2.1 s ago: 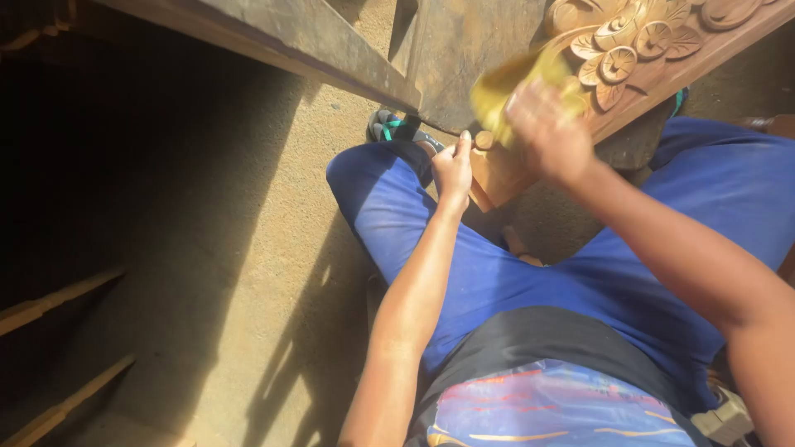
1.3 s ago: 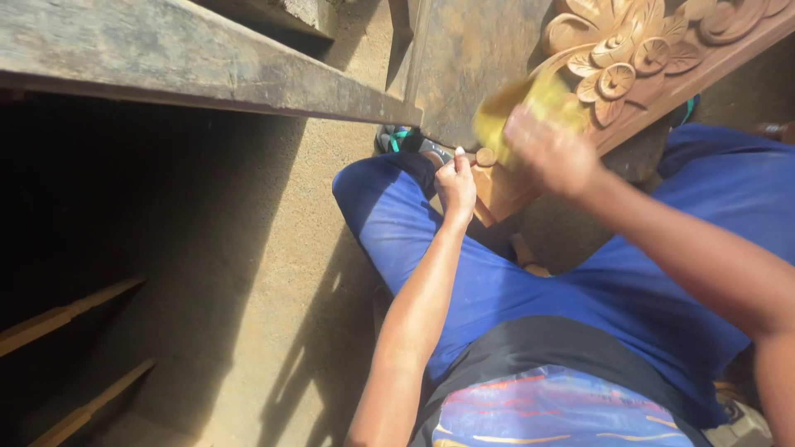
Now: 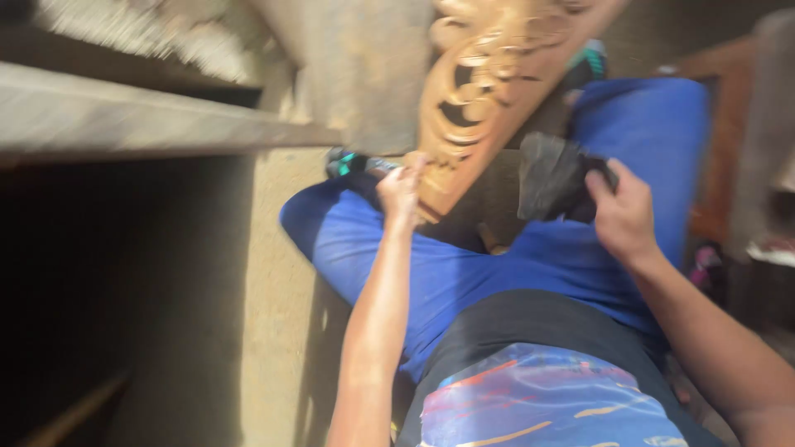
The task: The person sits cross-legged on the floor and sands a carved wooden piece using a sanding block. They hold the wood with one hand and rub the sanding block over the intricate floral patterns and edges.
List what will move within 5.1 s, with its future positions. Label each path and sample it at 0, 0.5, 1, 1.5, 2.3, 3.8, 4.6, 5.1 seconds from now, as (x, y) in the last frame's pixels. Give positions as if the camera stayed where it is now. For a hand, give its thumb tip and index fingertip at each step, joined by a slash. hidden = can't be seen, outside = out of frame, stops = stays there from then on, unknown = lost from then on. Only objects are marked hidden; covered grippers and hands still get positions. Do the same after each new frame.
carved wooden floral panel: (509, 50) (527, 39) (512, 45) (503, 53) (503, 43) (482, 31) (487, 39) (491, 41)
yellow-backed dark sandpaper sheet: (559, 180) outside outside hidden hidden hidden hidden hidden
small red sandpaper piece: hidden (783, 248) (762, 239) (675, 167) (553, 126) (530, 54) (547, 73) (552, 85)
left hand: (424, 158)/(419, 178) (443, 162)/(439, 163) (443, 170)/(441, 174) (447, 162)/(455, 165) (471, 23)/outside outside (475, 3)/outside (474, 7)/outside
right hand: (590, 173)/(590, 186) outside (781, 230)/(779, 246) (650, 131)/(645, 132) (545, 125)/(547, 120) (516, 60)/(534, 62) (534, 71)/(546, 79) (540, 83)/(556, 94)

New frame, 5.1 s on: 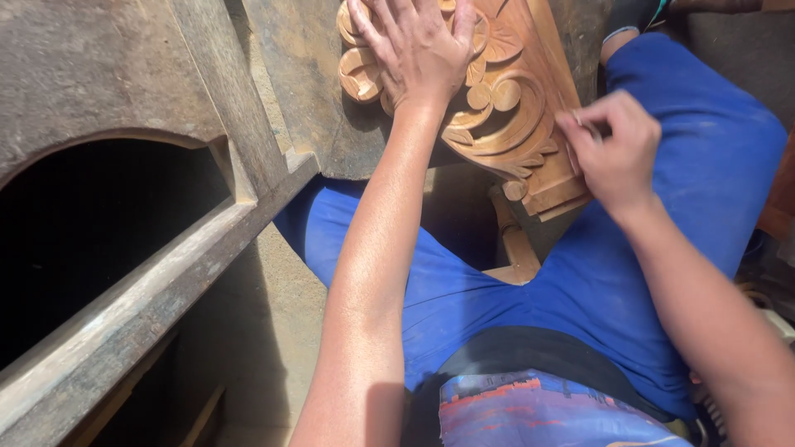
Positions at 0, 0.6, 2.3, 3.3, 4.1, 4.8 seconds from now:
small red sandpaper piece: (575, 127) (554, 46) (551, 63) (559, 98) (565, 75) (651, 158)
left hand: outside (463, 11)/(428, 4) outside (467, 7)/(437, 10) (487, 21)/(430, 7) (493, 19)/outside
right hand: (560, 112)/(581, 127) (537, 36)/(554, 46) (527, 42)/(559, 62) (544, 78)/(571, 98) (569, 82)/(582, 91) (647, 149)/(658, 152)

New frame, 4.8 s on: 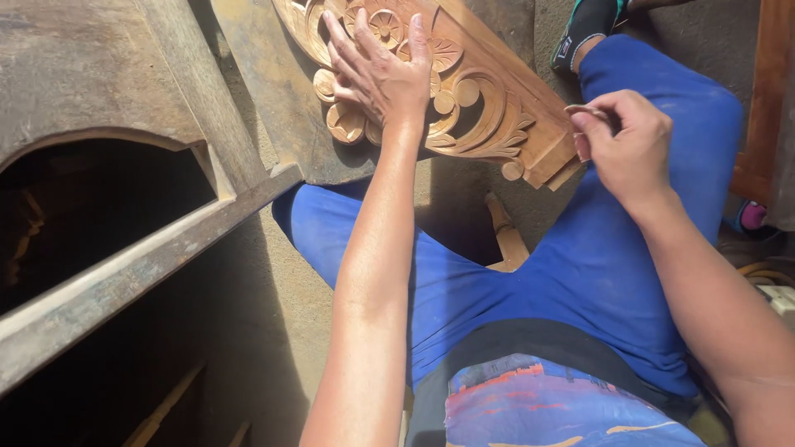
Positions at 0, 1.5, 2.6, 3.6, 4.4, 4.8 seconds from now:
carved wooden floral panel: (429, 56) (435, 54) (437, 56) (444, 75) (444, 73) (442, 67)
small red sandpaper piece: (584, 124) (549, 111) (555, 100) (529, 165) (558, 125) (559, 142)
left hand: (417, 21)/(358, 13) (418, 27)/(370, 32) (417, 28)/(365, 33) (408, 52)/(393, 60) (410, 48)/(384, 52) (415, 40)/(383, 51)
right hand: (580, 117)/(588, 117) (546, 97)/(547, 107) (540, 91)/(549, 95) (517, 150)/(520, 157) (544, 123)/(542, 125) (546, 134)/(544, 132)

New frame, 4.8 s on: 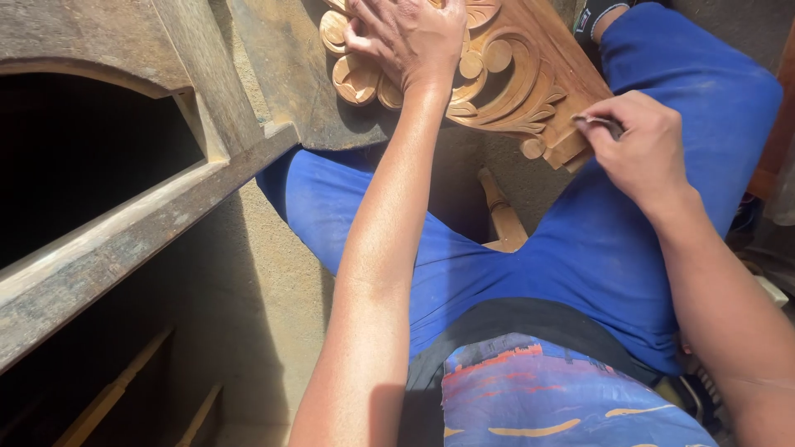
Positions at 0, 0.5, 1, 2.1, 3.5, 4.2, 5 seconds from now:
carved wooden floral panel: (475, 25) (465, 34) (461, 34) (460, 29) (450, 24) (446, 16) (422, 48)
small red sandpaper piece: (596, 124) (558, 110) (558, 113) (534, 141) (539, 71) (520, 72) (461, 99)
left hand: outside (435, 9)/outside (433, 11)/(396, 2) (433, 10)/outside (413, 14)/outside (416, 8)/outside (388, 31)/(375, 38)
right hand: (582, 113)/(581, 112) (551, 102)/(572, 115) (554, 98)/(572, 112) (541, 108)/(562, 127) (531, 51)/(551, 58) (497, 56)/(520, 57) (451, 96)/(468, 97)

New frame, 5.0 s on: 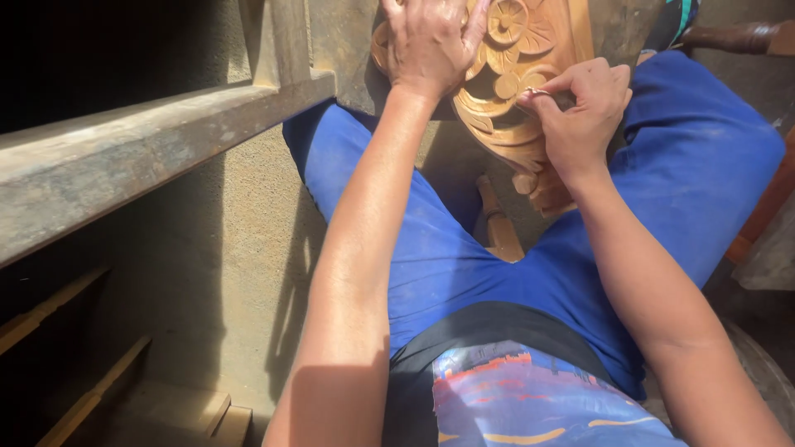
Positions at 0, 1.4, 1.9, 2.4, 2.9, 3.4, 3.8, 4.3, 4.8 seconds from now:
small red sandpaper piece: (534, 94) (506, 62) (507, 73) (536, 80) (575, 124) (601, 85) (569, 80) (554, 75) (609, 67)
left hand: (486, 2)/(466, 6) (471, 8)/(462, 30) (466, 6)/(455, 32) (477, 0)/(463, 22) outside/(473, 3) outside/(469, 8) (476, 3)/(465, 20) (477, 4)/(465, 18) (476, 5)/(459, 26)
right hand: (524, 89)/(543, 95) (487, 56)/(512, 64) (509, 63)/(527, 73) (535, 69)/(557, 82) (577, 106)/(591, 121) (595, 75)/(616, 75) (559, 68)/(573, 83) (561, 59)/(560, 72) (603, 60)/(607, 64)

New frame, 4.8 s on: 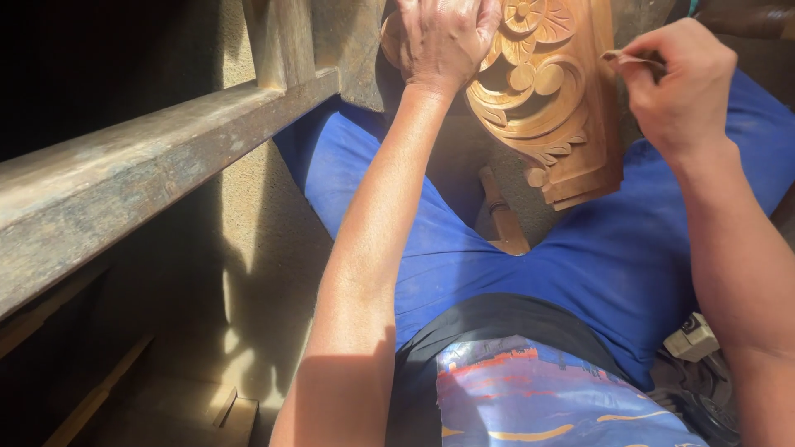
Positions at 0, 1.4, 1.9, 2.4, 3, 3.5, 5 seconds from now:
carved wooden floral panel: (528, 25) outside outside outside (546, 10) (553, 20) outside
small red sandpaper piece: (627, 58) outside stops
yellow-backed grey sandpaper sheet: hidden outside outside outside (613, 139) (626, 120) (554, 83)
left hand: outside/(472, 18) outside outside outside outside outside outside
right hand: (623, 53)/(628, 56) outside unknown

